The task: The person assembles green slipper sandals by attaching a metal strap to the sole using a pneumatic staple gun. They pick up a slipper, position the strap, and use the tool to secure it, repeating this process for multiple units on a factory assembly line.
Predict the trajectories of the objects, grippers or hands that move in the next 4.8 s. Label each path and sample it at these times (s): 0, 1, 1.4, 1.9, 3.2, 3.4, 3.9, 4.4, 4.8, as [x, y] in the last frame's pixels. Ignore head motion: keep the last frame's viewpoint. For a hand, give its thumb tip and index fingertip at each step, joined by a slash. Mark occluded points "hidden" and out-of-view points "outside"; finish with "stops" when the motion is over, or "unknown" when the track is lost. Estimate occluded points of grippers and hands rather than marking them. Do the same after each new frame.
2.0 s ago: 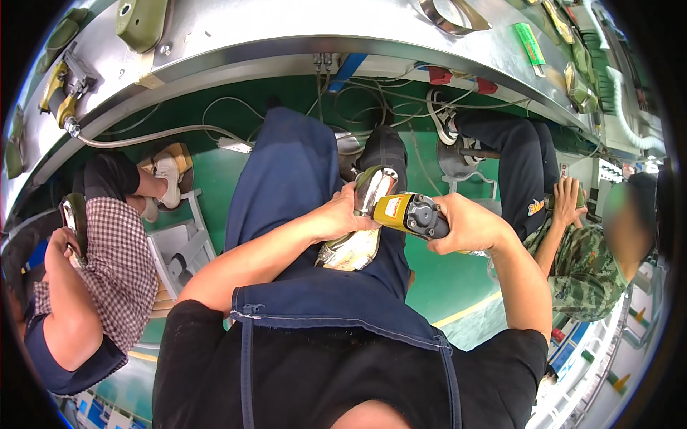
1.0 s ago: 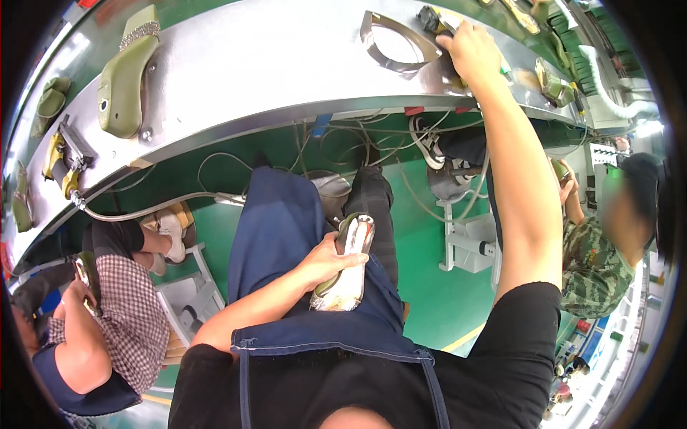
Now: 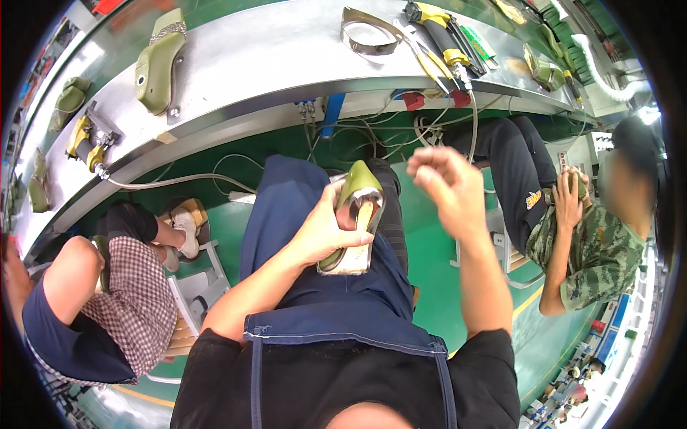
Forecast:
green sandal on a shoe last: [352, 220] [343, 233] [345, 234] [340, 247] [334, 233] [333, 234] [331, 228] [276, 182] [277, 29]
left hand: [369, 238]/[350, 183] [348, 243]/[348, 180] [356, 260]/[346, 186] [347, 283]/[343, 216] [344, 212]/[343, 190] [343, 218]/[334, 188] [345, 257]/[320, 185] [297, 188]/[312, 162] [191, 110]/[132, 87]
right hand: [419, 170]/[416, 154] [355, 279]/[369, 269] [347, 298]/[367, 230] [329, 276]/[330, 237] [346, 217]/[342, 182] [342, 222]/[342, 180] [336, 299]/[346, 186] [309, 250]/[318, 174] [292, 46]/[295, 27]

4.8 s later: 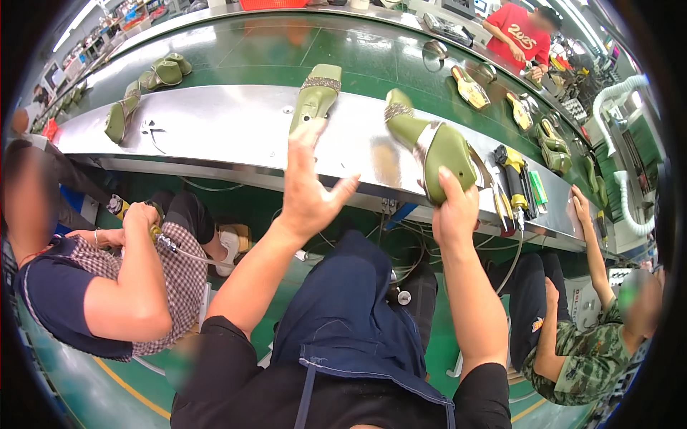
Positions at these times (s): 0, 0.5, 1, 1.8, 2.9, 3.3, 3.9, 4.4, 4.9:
green sandal on a shoe last: [432, 147] [423, 123] stops
green sandal on a shoe last: [315, 104] [318, 98] [377, 136] [379, 144] [379, 144] [379, 144] [379, 144] [395, 158] [420, 313]
shiny metallic strap loop: [480, 169] [480, 169] [488, 162] [402, 191] [403, 165] [400, 152] [386, 157] [388, 166] [432, 304]
left hand: [358, 176]/[322, 124] [320, 129]/[307, 109] [382, 178]/[356, 146] [403, 155]/[409, 127] [386, 141]/[379, 113] [393, 126]/[396, 117] [400, 138]/[400, 141] [396, 187]/[412, 136] [413, 336]/[418, 293]
right hand: [442, 169]/[443, 151] [428, 161]/[451, 142] [474, 179]/[480, 167] [425, 161]/[414, 145] [424, 145]/[434, 122] [398, 167]/[408, 146] [373, 186]/[410, 146] [397, 190]/[415, 149] [463, 305]/[446, 289]

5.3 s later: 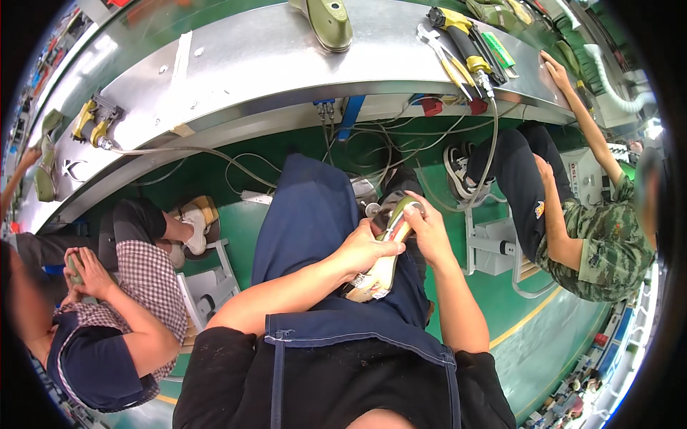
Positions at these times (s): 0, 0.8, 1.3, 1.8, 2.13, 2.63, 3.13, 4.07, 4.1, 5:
green sandal on a shoe last: [384, 249] [366, 249] [365, 245] [368, 242] [370, 242] [370, 242] [370, 241] [370, 243] stops
left hand: [403, 246]/[383, 231] [376, 233]/[371, 231] [371, 206]/[365, 204] [378, 193]/[381, 183] [381, 196]/[387, 182] [378, 199]/[384, 186] [377, 193]/[381, 184] [377, 196]/[381, 188] stops
right hand: [405, 206]/[404, 194] [374, 200]/[384, 196] [394, 191]/[383, 197] [392, 198]/[391, 191] [396, 205]/[396, 192] [396, 210]/[394, 194] [398, 202]/[396, 189] [394, 213]/[393, 198] [394, 214]/[393, 198] [389, 201]/[391, 200]

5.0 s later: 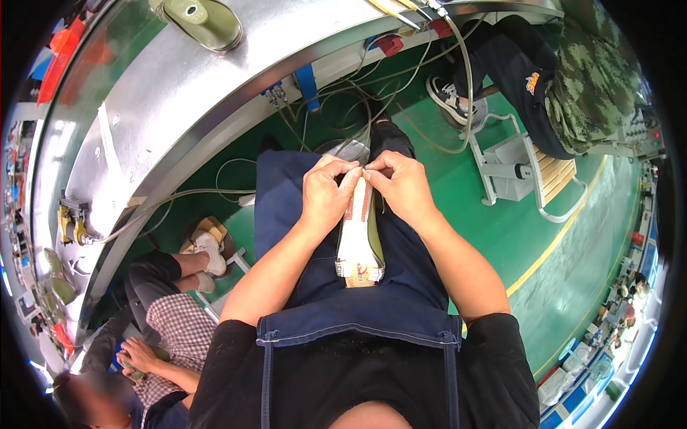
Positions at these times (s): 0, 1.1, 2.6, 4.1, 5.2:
green sandal on a shoe last: [360, 230] [362, 226] [369, 228] [369, 227] [375, 250]
yellow-handled pliers: [393, 10] [393, 10] [386, 202] [386, 210] [367, 220]
left hand: [358, 171]/[356, 165] [370, 236]/[362, 217] [370, 229]/[346, 189] [372, 230]/[347, 192] [374, 235]/[369, 237]
right hand: [368, 173]/[371, 170] [357, 221]/[356, 224] [401, 219]/[404, 204] [408, 214]/[402, 208] [401, 244]/[360, 221]

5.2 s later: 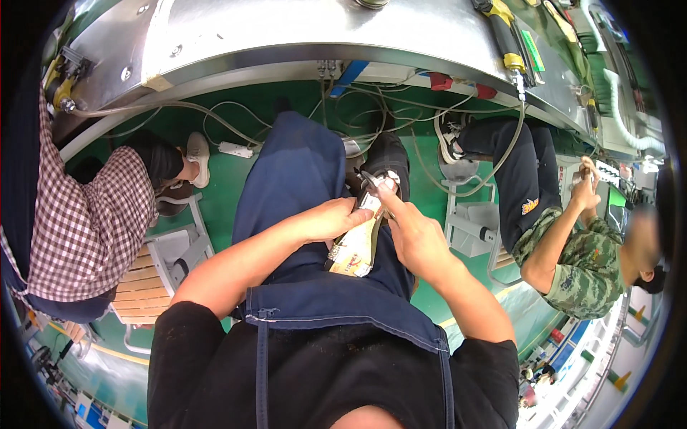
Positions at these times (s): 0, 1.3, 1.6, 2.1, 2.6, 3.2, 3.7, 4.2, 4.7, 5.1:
yellow and black pneumatic staple gun: [507, 34] [507, 34] [507, 34] [507, 34] [507, 34] [507, 34] [507, 34] [507, 34] [483, 13] [492, 151]
green sandal on a shoe last: [363, 227] [409, 136] [413, 134] [424, 141] [427, 145] [427, 149] [428, 153] [424, 145] stops
yellow-handled pliers: [378, 191] [432, 166] [417, 168] [422, 169] [437, 168] [426, 180] [449, 193] [524, 46] [497, 12] [492, 66]
left hand: [374, 210]/[359, 214] [377, 187]/[372, 129] [387, 183]/[377, 130] [390, 185]/[396, 132] [391, 188]/[400, 135] [388, 185]/[405, 140] [384, 186]/[408, 156] [389, 186]/[406, 154] stops
right hand: [396, 227]/[376, 186] [426, 191]/[429, 185] [412, 184]/[403, 177] [414, 187]/[414, 191] [426, 185]/[426, 192] [417, 187]/[409, 199] [441, 206]/[432, 207] [516, 59]/[520, 51] [486, 26]/[500, 24] [483, 175]/[484, 158]

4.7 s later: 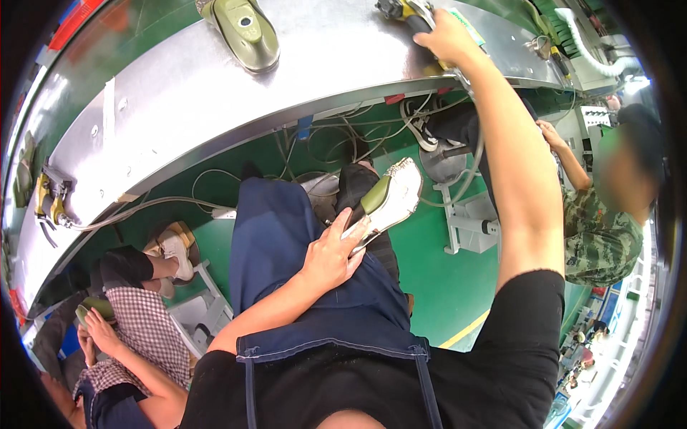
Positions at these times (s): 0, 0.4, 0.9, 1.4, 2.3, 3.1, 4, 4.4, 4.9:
yellow and black pneumatic staple gun: [413, 19] [444, 215] [406, 266] [408, 260] [472, 130] [419, 28] stops
green sandal on a shoe last: [385, 202] [386, 206] [387, 206] [385, 213] [367, 269] [361, 275] [329, 302] stops
yellow-handled pliers: [427, 15] [433, 106] [418, 253] [417, 249] hidden [321, 37] [359, 113] stops
left hand: [360, 254]/[367, 222] [364, 252]/[371, 221] [363, 254]/[370, 223] [361, 262]/[368, 235] [338, 267]/[319, 212] [357, 260]/[347, 237] [344, 311]/[338, 283] [343, 309]/[339, 285] [342, 302]/[338, 277]
right hand: [421, 35]/[437, 23] [436, 250]/[438, 223] [407, 298]/[411, 275] [401, 299]/[405, 274] [446, 167]/[475, 130] [341, 47]/[349, 29] [342, 336]/[352, 338] [342, 334]/[355, 342] [345, 332]/[351, 335]

